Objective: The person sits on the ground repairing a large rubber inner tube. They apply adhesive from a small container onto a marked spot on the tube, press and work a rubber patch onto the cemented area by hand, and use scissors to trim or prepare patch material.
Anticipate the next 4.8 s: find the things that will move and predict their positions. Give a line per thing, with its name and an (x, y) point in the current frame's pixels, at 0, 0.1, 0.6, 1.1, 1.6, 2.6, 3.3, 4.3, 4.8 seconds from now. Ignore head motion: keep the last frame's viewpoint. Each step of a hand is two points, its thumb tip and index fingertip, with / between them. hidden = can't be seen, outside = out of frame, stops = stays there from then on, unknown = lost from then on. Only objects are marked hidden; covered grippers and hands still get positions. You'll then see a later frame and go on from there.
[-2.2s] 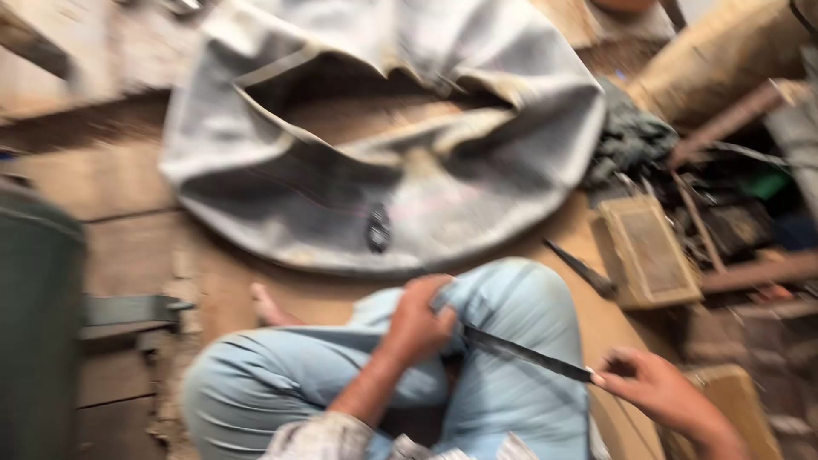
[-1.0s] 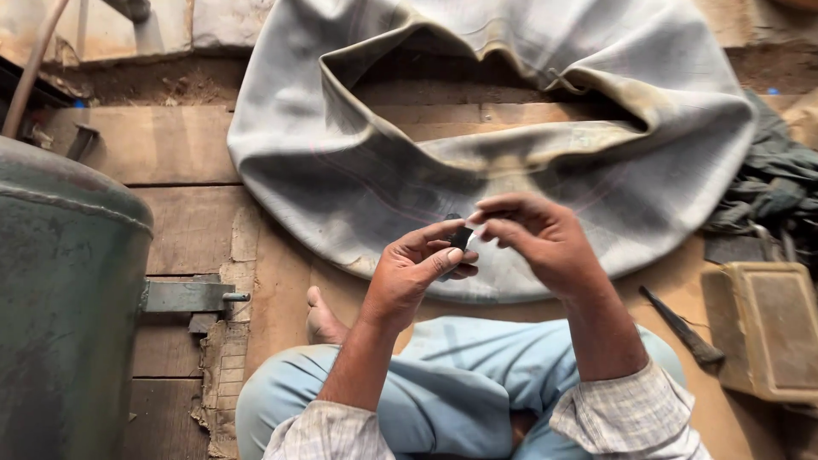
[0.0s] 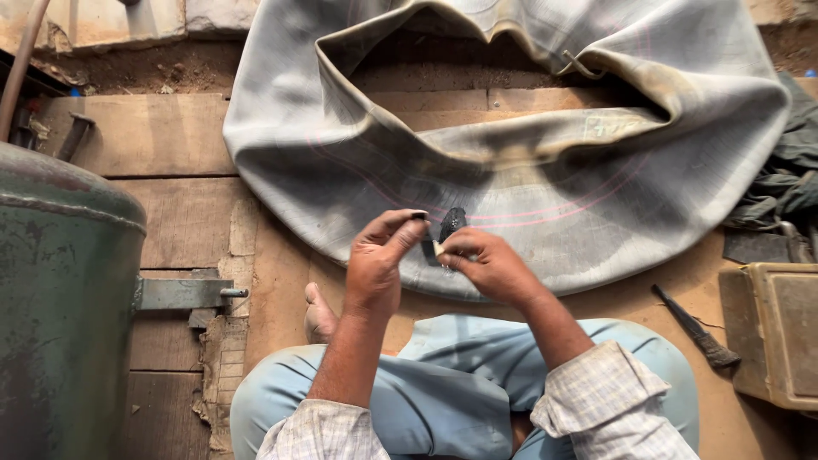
black rubber strip with white backing: (428, 243) (418, 258) (437, 309) (440, 280) (446, 282) (453, 281) stops
left hand: (419, 228)/(421, 218) (401, 224)/(403, 213) (448, 250)/(449, 248) (448, 225)/(448, 224) (454, 222)/(454, 224) (449, 215)/(447, 213) (459, 221)/(457, 219) (458, 222)/(459, 218) (461, 218)/(452, 213)
right hand: (442, 261)/(442, 258) (434, 281)/(436, 277) (476, 286)/(467, 271) (475, 229)/(468, 234) (467, 235)/(465, 241) (463, 242)/(459, 247) (460, 241)/(452, 251) stops

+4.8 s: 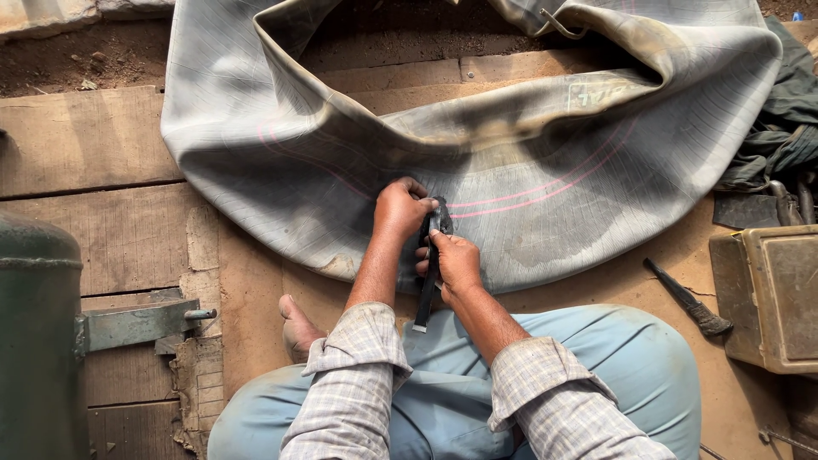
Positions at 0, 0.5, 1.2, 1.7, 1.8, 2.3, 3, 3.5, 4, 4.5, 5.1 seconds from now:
right hand: (435, 230)/(429, 240) (435, 231)/(427, 242) (436, 224)/(427, 234) (431, 232)/(424, 243) (435, 232)/(427, 242) (439, 243)/(430, 253) (435, 246)/(426, 257) (434, 246)/(426, 256) (438, 241)/(429, 250) (420, 243)/(412, 245) (423, 263)/(416, 258)

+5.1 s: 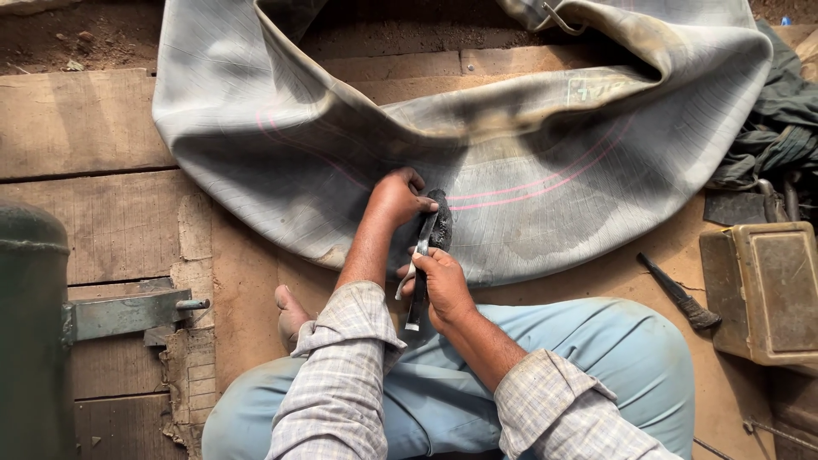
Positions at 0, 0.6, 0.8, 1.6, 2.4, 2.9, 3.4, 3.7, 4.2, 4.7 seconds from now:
left hand: (437, 208)/(421, 188) (437, 213)/(421, 187) (435, 210)/(419, 187) (438, 215)/(423, 195) (431, 215)/(415, 196) (431, 209)/(417, 195) (434, 222)/(414, 197) (435, 221)/(418, 197) (431, 224)/(415, 200) (432, 229)/(416, 200)
right hand: (420, 255)/(412, 250) (435, 252)/(426, 260) (431, 256)/(424, 267) (428, 254)/(424, 266) (424, 253)/(421, 266) (419, 256)/(416, 271) (421, 257)/(418, 272) (422, 259)/(419, 274) (416, 262)/(413, 278) (422, 257)/(416, 272)

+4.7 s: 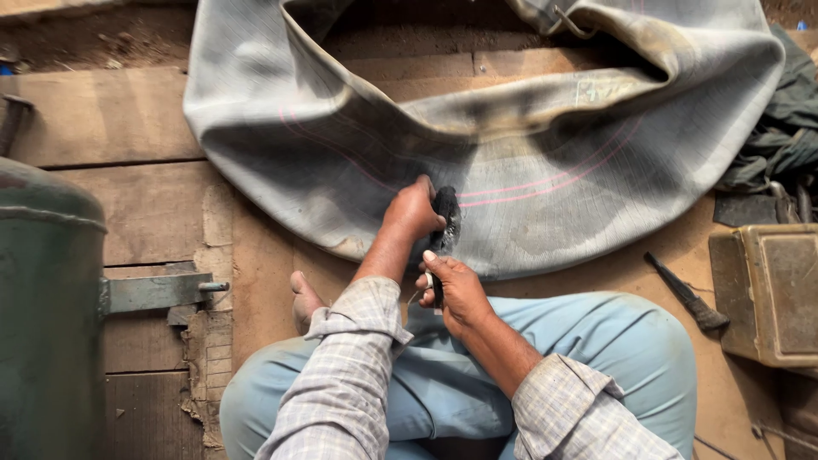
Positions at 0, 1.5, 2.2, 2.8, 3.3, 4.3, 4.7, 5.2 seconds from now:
black rubber strip with white backing: (433, 268) (418, 265) (428, 274) (430, 273) (442, 255) (460, 246) (454, 242) (453, 243)
left hand: (442, 226)/(427, 197) (439, 225)/(421, 210) (435, 229)/(417, 202) (432, 236)/(415, 214) (432, 234)/(412, 215) (431, 240)/(415, 224) stops
right hand: (430, 253)/(424, 267) (409, 256)/(407, 272) (421, 264)/(421, 280) (421, 267)/(423, 281) (438, 265)/(447, 281) (460, 259)/(477, 252) (461, 243)/(473, 245) (461, 246)/(475, 245)

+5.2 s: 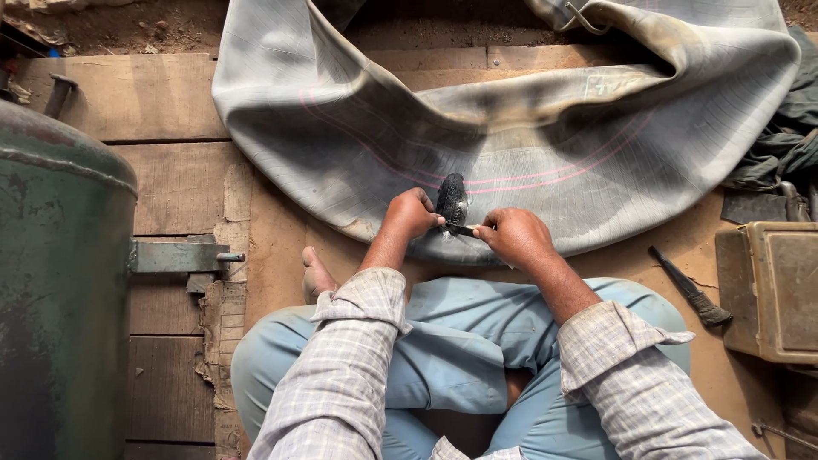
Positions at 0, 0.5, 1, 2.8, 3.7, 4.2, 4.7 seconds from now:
black rubber strip with white backing: (465, 231) (461, 249) (453, 215) (464, 183) (470, 170) (478, 170) (482, 169)
metal scissors: hidden hidden hidden hidden outside (736, 259) (565, 218)
left hand: (443, 223)/(428, 213) (449, 244)/(452, 204) (446, 211)/(445, 197) (470, 193)/(466, 188) (475, 185)/(474, 180) stops
right hand: (473, 233)/(487, 234) (457, 225)/(457, 235) (748, 255)/(743, 243) outside outside outside (580, 258)/(615, 231)

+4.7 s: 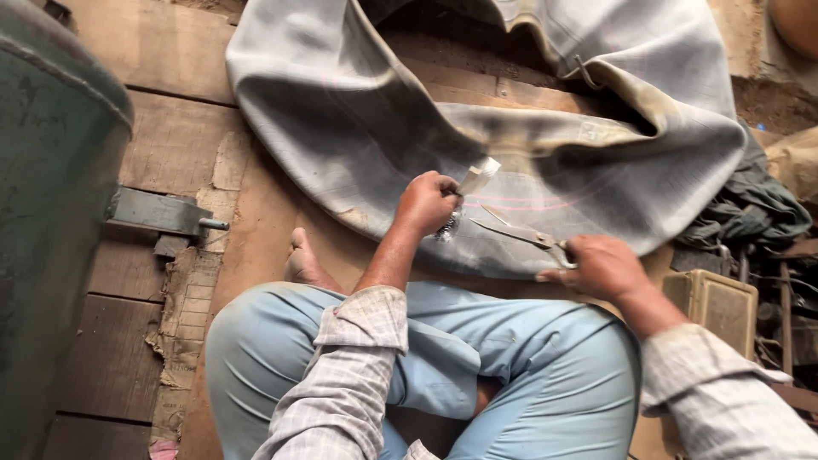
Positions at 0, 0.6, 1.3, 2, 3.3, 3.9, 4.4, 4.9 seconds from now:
black rubber strip with white backing: (470, 183) (470, 179) (474, 178) (390, 114) (413, 162) stops
metal scissors: (537, 241) (474, 240) (478, 241) (499, 238) (492, 219) (501, 229) (505, 227) (508, 236)
left hand: (461, 198)/(458, 192) (461, 196)/(458, 189) (465, 196)/(463, 189) (413, 136)/(409, 134) (454, 247)/(426, 183) (456, 204)/(422, 175) (453, 208)/(419, 170) (455, 209)/(420, 167)
right hand: (545, 280)/(577, 260) (475, 286)/(509, 252) (478, 280)/(511, 257) (496, 278)/(525, 254) (464, 209)/(467, 216) (465, 223)/(478, 229) stops

